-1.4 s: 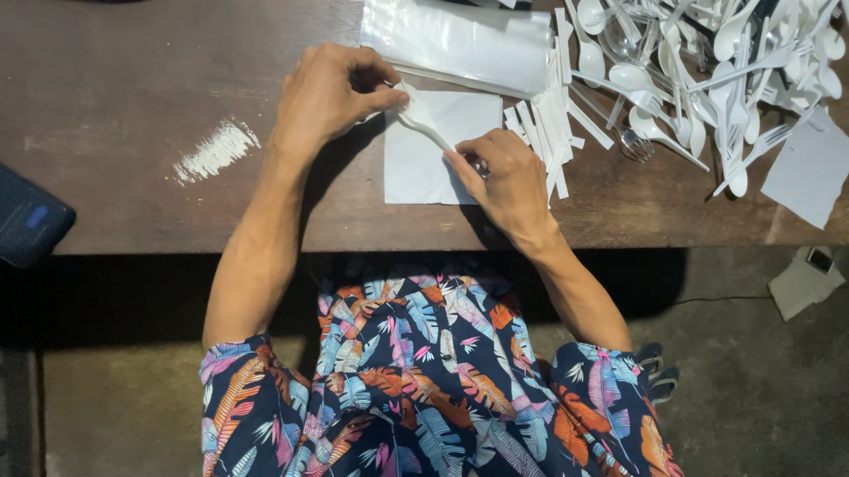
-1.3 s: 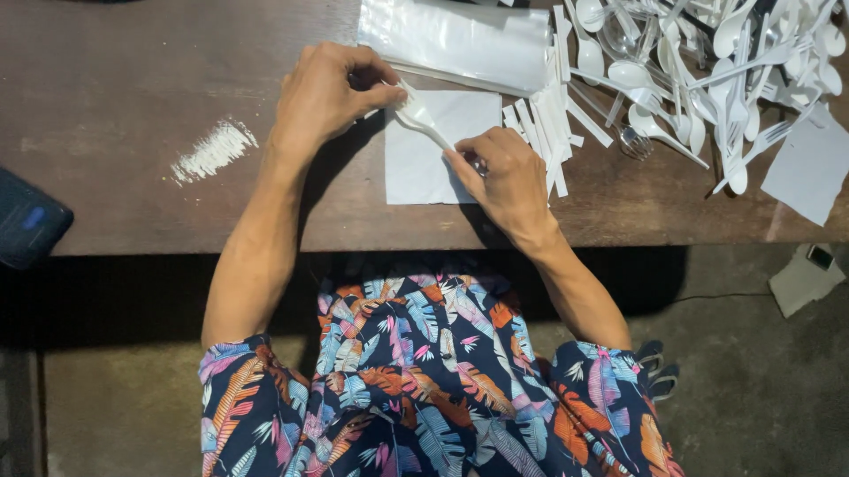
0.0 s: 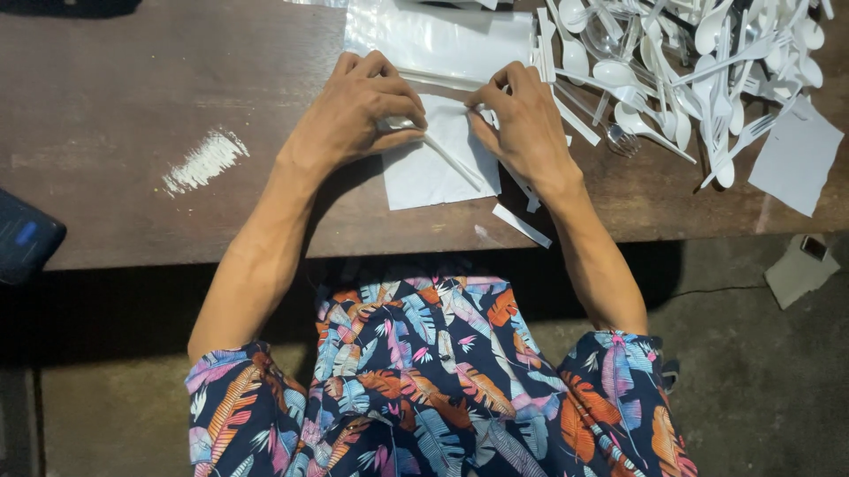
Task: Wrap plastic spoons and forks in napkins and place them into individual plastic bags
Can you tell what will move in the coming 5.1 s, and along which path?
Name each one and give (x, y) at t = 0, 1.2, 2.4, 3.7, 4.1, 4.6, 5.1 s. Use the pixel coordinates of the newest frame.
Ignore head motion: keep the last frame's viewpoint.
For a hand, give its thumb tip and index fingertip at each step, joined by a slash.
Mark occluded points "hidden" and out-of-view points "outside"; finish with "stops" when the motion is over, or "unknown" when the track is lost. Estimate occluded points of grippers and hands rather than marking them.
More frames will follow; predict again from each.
white plastic spoon and fork set: (432, 143) (398, 119) (401, 114) (405, 16) (397, 23) outside outside
white paper napkin: (439, 154) (421, 160) (429, 162) (409, 69) (407, 79) (437, 35) (455, 25)
left hand: (422, 144)/(421, 127) (412, 142)/(406, 103) (410, 133)/(415, 110) (429, 44)/(414, 25) (420, 19)/outside (416, 43)/(409, 25) outside/(418, 3)
right hand: (469, 116)/(477, 103) (436, 178)/(427, 163) (439, 147)/(444, 141) (433, 79)/(428, 63) (430, 88)/(424, 79) (463, 51)/(459, 38) (462, 47)/(458, 36)

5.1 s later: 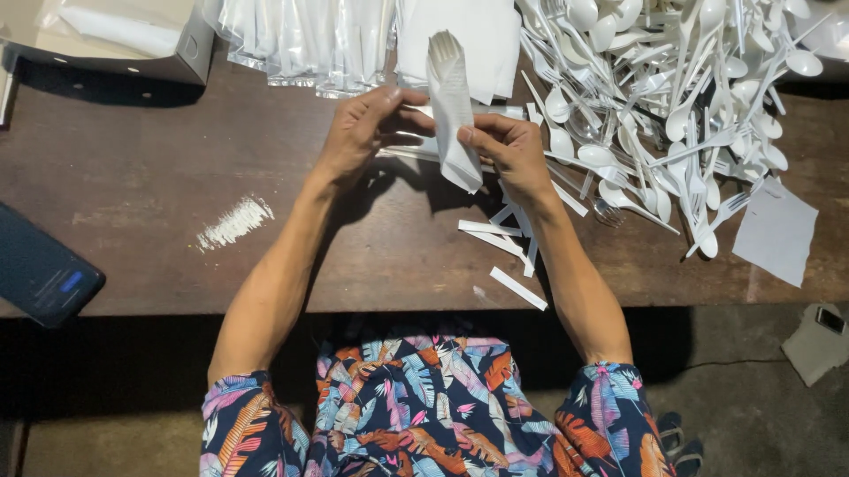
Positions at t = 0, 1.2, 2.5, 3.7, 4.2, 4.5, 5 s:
white plastic spoon and fork set: (450, 86) (410, 118) (393, 108) (427, 110) (413, 94) (414, 97) (423, 112)
white paper napkin: (454, 117) (436, 145) (424, 130) (446, 141) (437, 129) (435, 116) (426, 125)
left hand: (397, 94)/(424, 101) (441, 136)/(433, 133) (426, 117)/(416, 121) (445, 141)/(437, 105) (432, 125)/(424, 100) (436, 124)/(427, 110) (440, 139)/(428, 110)
right hand: (461, 133)/(458, 123) (436, 172)/(436, 159) (435, 167)/(431, 148) (468, 126)/(475, 142) (491, 116)/(500, 104) (433, 152)/(449, 125) (437, 156)/(442, 123)

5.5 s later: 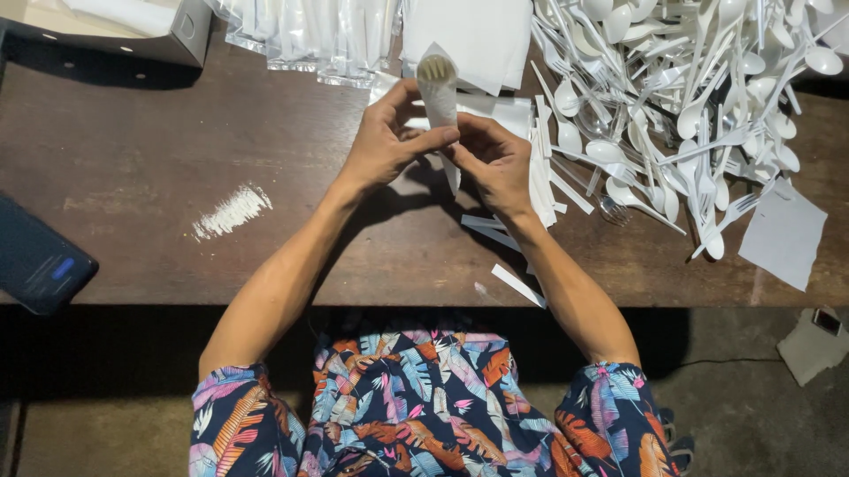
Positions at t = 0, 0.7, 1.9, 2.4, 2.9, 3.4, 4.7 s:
white plastic spoon and fork set: (440, 98) (447, 96) (407, 92) (394, 104) (389, 109) (421, 159) (502, 98)
white paper napkin: (443, 117) (448, 117) (416, 110) (410, 115) (409, 118) (432, 176) (490, 111)
left hand: (453, 133)/(442, 94) (452, 124)/(429, 106) (414, 99)/(403, 69) (398, 109)/(386, 70) (390, 110)/(381, 88) (421, 165)/(423, 131) (458, 168)/(456, 149)
right hand: (446, 146)/(451, 117) (446, 144)/(461, 120) (430, 162)/(427, 145) (446, 154)/(447, 139) (470, 146)/(468, 136) (434, 191)/(430, 185) (474, 114)/(483, 116)

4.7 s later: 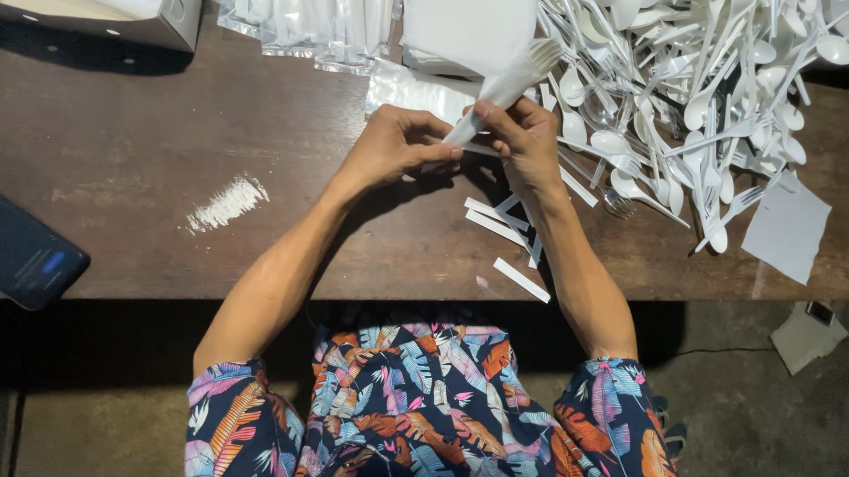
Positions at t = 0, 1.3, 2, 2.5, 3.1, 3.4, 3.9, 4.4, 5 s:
white plastic spoon and fork set: (507, 87) (591, 64) (535, 78) (500, 94) (507, 90) (519, 82) (602, 54) (585, 60) (542, 77)
white paper napkin: (494, 101) (577, 78) (520, 96) (486, 112) (493, 107) (505, 97) (582, 61) (566, 69) (523, 87)
clear plastic bag: (431, 99) (456, 75) (446, 70) (430, 111) (431, 120) (427, 119) (422, 118) (429, 123) (435, 124)
left hand: (460, 160)/(459, 141) (425, 94)/(419, 86) (419, 90)/(405, 85) (436, 118)/(421, 91) (432, 105)/(422, 84) (426, 94)/(418, 86) (424, 95)/(424, 92) (435, 108)/(436, 100) (442, 112)/(435, 103)
right hand: (477, 104)/(486, 106) (576, 71)/(572, 69) (514, 94)/(509, 79) (479, 116)/(474, 109) (483, 112)/(478, 107) (495, 102)/(495, 105) (596, 57)/(592, 48) (574, 66)/(574, 61) (520, 86)/(524, 81)

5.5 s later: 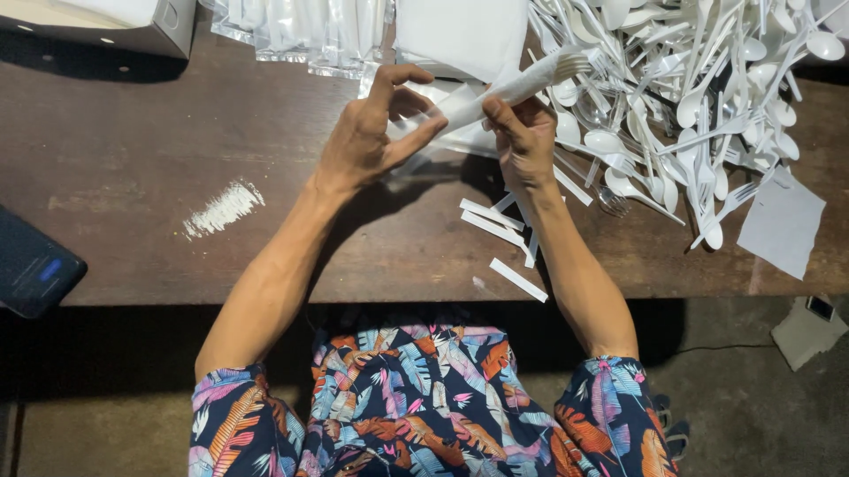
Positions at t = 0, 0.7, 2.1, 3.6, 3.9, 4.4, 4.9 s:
white plastic spoon and fork set: (509, 91) (495, 102) (458, 119) (420, 119) (413, 131) (412, 127) (445, 134)
white paper napkin: (491, 101) (477, 112) (445, 125) (415, 122) (408, 133) (407, 130) (435, 140)
left hand: (441, 123)/(422, 81) (442, 139)/(443, 124) (432, 136)/(432, 119) (430, 134)/(427, 99) (432, 134)/(431, 102) (433, 133)/(427, 98) (430, 137)/(428, 118)
right hand: (488, 103)/(496, 96) (466, 116)/(477, 101) (488, 106)/(481, 104) (477, 116)/(474, 110) (459, 129)/(458, 125) (457, 131)/(454, 128) (499, 99)/(516, 74)

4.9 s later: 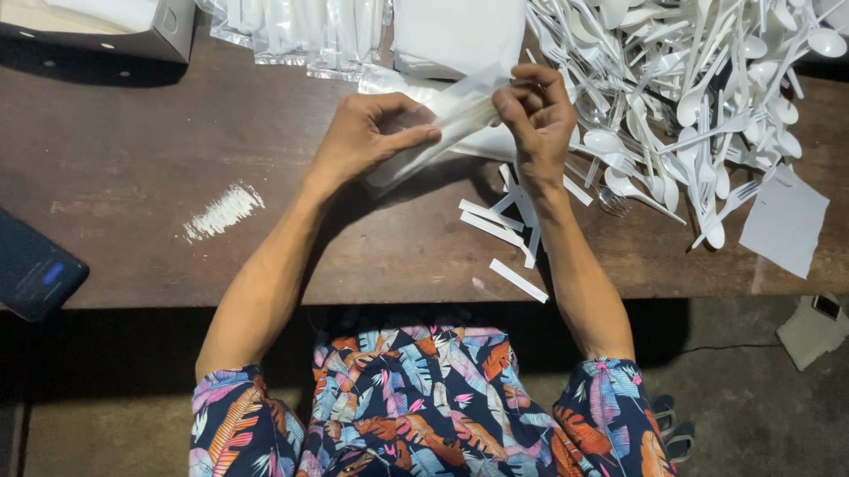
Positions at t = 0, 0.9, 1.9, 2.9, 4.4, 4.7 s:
white plastic spoon and fork set: (444, 133) (473, 116) (462, 119) (464, 122) (468, 133) (475, 138)
white paper napkin: (435, 139) (461, 121) (449, 123) (453, 125) (456, 136) (465, 141)
clear plastic bag: (440, 129) (469, 112) (457, 112) (467, 115) (474, 124) (476, 128)
paper-wrapped toothpick: hidden hidden hidden (544, 168) (565, 93) (528, 97)
left hand: (430, 136)/(428, 117) (435, 145)/(430, 94) (431, 128)/(426, 99) (435, 131)/(425, 88) (438, 139)/(430, 97) (445, 145)/(438, 105)
right hand: (499, 97)/(516, 73) (520, 78)/(524, 77) (543, 71)/(550, 68) (537, 174)/(545, 157) (602, 93)/(606, 82) (553, 102)/(564, 90)

